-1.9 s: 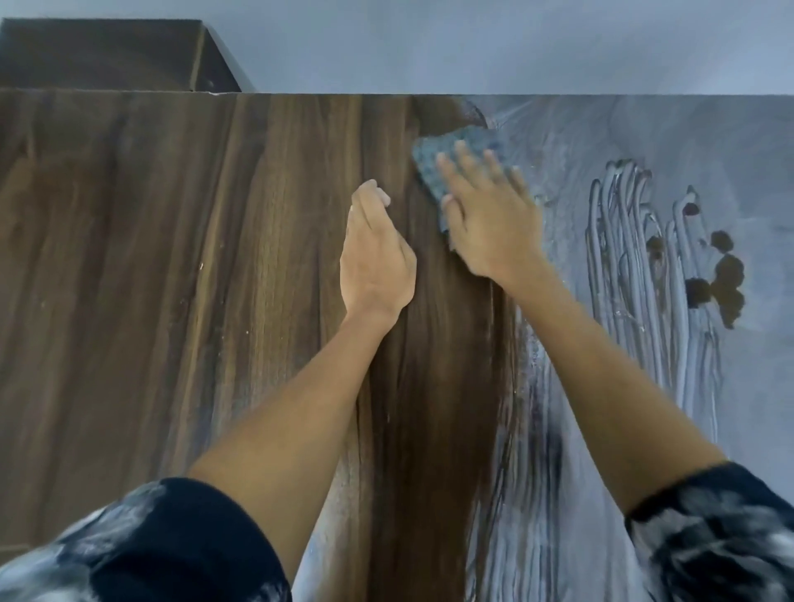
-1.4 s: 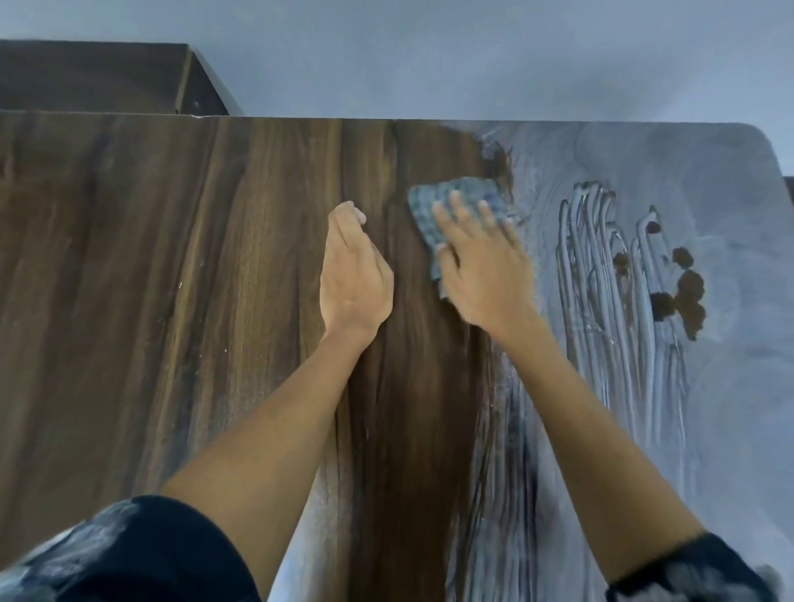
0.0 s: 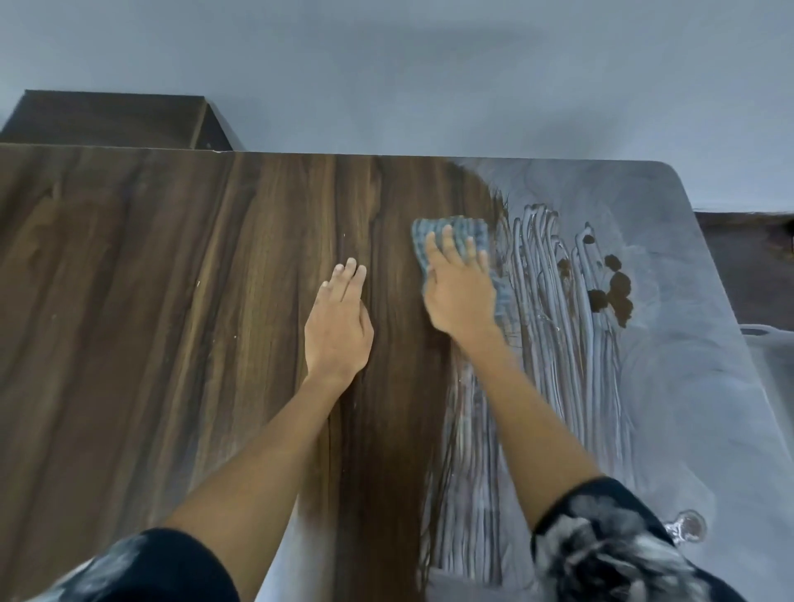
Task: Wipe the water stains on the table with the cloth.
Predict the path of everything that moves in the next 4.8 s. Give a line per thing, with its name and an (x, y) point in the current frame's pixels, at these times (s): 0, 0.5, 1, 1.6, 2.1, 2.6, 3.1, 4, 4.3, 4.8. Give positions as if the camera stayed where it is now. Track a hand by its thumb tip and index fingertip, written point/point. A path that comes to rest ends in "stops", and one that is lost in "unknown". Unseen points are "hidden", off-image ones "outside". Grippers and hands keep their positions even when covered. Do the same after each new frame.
blue checked cloth: (454, 256) (481, 306) (492, 376) (497, 449) (464, 531) (398, 571) (400, 580) outside outside outside
left hand: (354, 298)/(357, 265) (343, 373)/(342, 337) (326, 434)/(328, 391) (305, 506)/(309, 453) (291, 561)/(296, 499) (294, 565)/(292, 510) (295, 563)/(293, 506) outside/(294, 565) outside outside
right hand: (432, 264)/(433, 227) (459, 316)/(467, 272) (477, 389)/(484, 340) (479, 461)/(487, 403) (461, 556)/(452, 489) outside/(379, 558) outside/(367, 564) outside/(490, 562) outside outside

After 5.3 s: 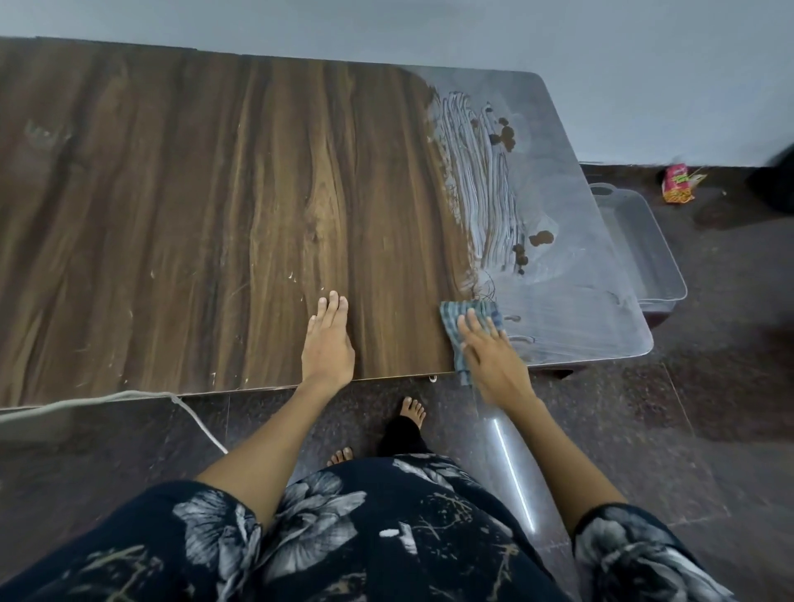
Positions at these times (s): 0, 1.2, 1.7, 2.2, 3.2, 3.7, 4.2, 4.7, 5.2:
blue checked cloth: (473, 330) (448, 155) (433, 86) (423, 86) (366, 72) (420, 74) (383, 89) (433, 112) (442, 128)
left hand: (334, 326)/(336, 292) (416, 167)/(406, 147) (411, 110)/(402, 93) (408, 111)/(400, 95) (408, 119)/(399, 98) (402, 118)/(405, 107) (399, 123)/(404, 114) (399, 119)/(400, 112) (400, 119)/(398, 106)
right hand: (465, 338)/(461, 313) (441, 163)/(438, 137) (424, 87)/(423, 73) (420, 89)/(413, 74) (359, 82)/(343, 59) (411, 80)/(402, 53) (386, 99)/(363, 91) (425, 123)/(411, 106) (436, 146)/(424, 120)

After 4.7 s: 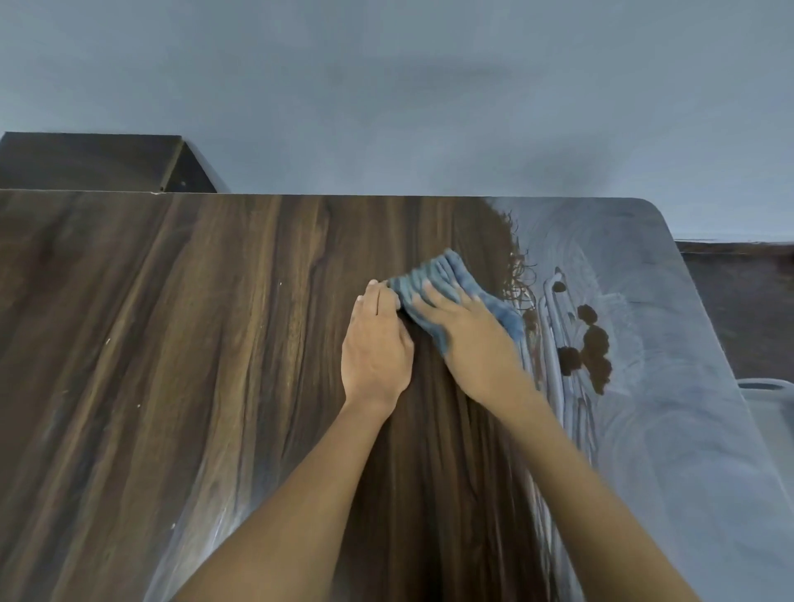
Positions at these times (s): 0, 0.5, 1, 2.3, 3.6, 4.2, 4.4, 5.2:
blue checked cloth: (452, 300) (465, 341) (471, 388) outside outside outside outside outside
left hand: (387, 318)/(392, 296) (389, 316)/(390, 287) (385, 347)/(389, 309) outside/(358, 565) outside outside outside outside
right hand: (435, 319)/(412, 287) (451, 374)/(430, 326) (460, 426)/(430, 379) outside outside outside outside outside

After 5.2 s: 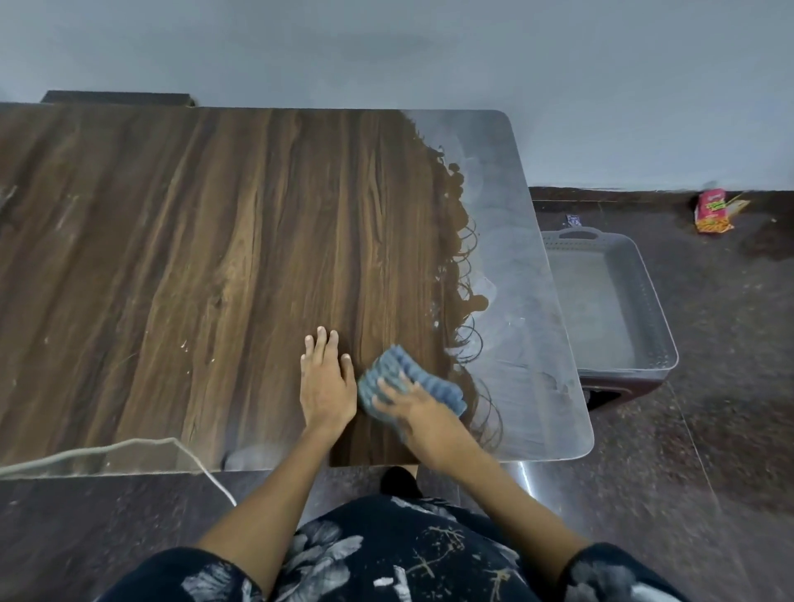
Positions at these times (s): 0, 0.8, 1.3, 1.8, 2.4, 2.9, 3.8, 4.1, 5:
blue checked cloth: (404, 386) (440, 216) (430, 141) (417, 126) (435, 129) (433, 136) (424, 152) (463, 163) (396, 197)
left hand: (342, 352)/(328, 329) (409, 237)/(387, 211) (403, 157)/(392, 139) (403, 150)/(393, 140) (399, 153)/(392, 138) (399, 153)/(391, 139) (389, 159)/(390, 152) (387, 176)/(388, 165) (373, 246)/(372, 221)
right hand: (399, 411)/(373, 390) (437, 228)/(422, 203) (427, 151)/(417, 132) (412, 133)/(400, 119) (429, 133)/(422, 118) (424, 145)/(422, 132) (409, 166)/(411, 144) (447, 169)/(456, 150) (388, 215)/(378, 201)

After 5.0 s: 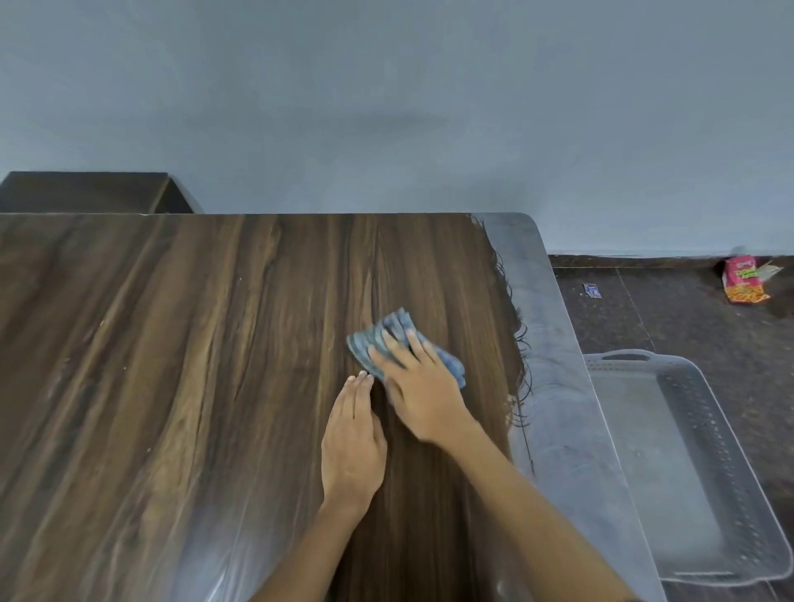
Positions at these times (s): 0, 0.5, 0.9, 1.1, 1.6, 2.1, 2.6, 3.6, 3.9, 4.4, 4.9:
blue checked cloth: (398, 349) (415, 350) (485, 379) (444, 307) (390, 369) (410, 451) (427, 498) (467, 484) outside outside outside
left hand: (367, 418)/(367, 382) (365, 436)/(364, 408) (363, 467)/(363, 439) (365, 469)/(366, 441) (364, 469)/(364, 437) (359, 486)/(357, 449) (355, 517)/(354, 472) (345, 546)/(346, 500) (336, 573)/(336, 525) outside/(327, 590) outside
right hand: (388, 378)/(374, 350) (397, 369)/(389, 336) (468, 395)/(465, 361) (421, 313)/(426, 281) (381, 388)/(365, 353) (400, 489)/(378, 450) (415, 539)/(395, 495) (446, 496)/(432, 449) outside outside outside

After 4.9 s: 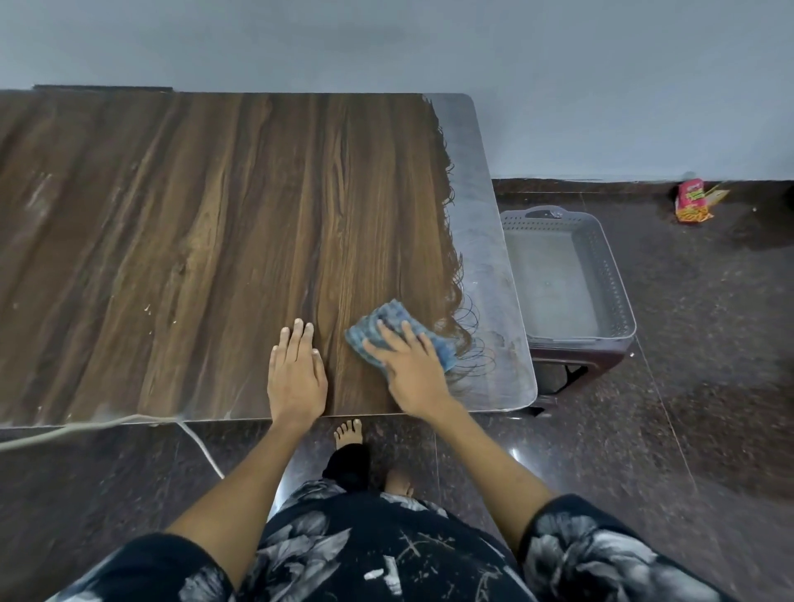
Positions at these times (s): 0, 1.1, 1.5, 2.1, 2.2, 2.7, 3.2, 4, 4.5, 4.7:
blue checked cloth: (393, 339) (297, 369) (260, 390) (424, 370) (439, 349) (444, 276) (442, 175) (427, 112) (417, 109) (455, 106)
left hand: (311, 350)/(305, 326) (244, 379)/(246, 349) (216, 405)/(211, 367) (328, 368)/(321, 333) (342, 355)/(334, 325) (387, 286)/(370, 264) (407, 193)/(395, 171) (413, 157)/(400, 144) stops
right hand: (389, 358)/(362, 330) (280, 400)/(259, 362) (247, 426)/(228, 393) (416, 381)/(409, 353) (430, 361)/(424, 335) (434, 290)/(428, 266) (433, 182)/(430, 166) (426, 119)/(418, 106) (412, 114)/(406, 98) (443, 106)/(450, 90)

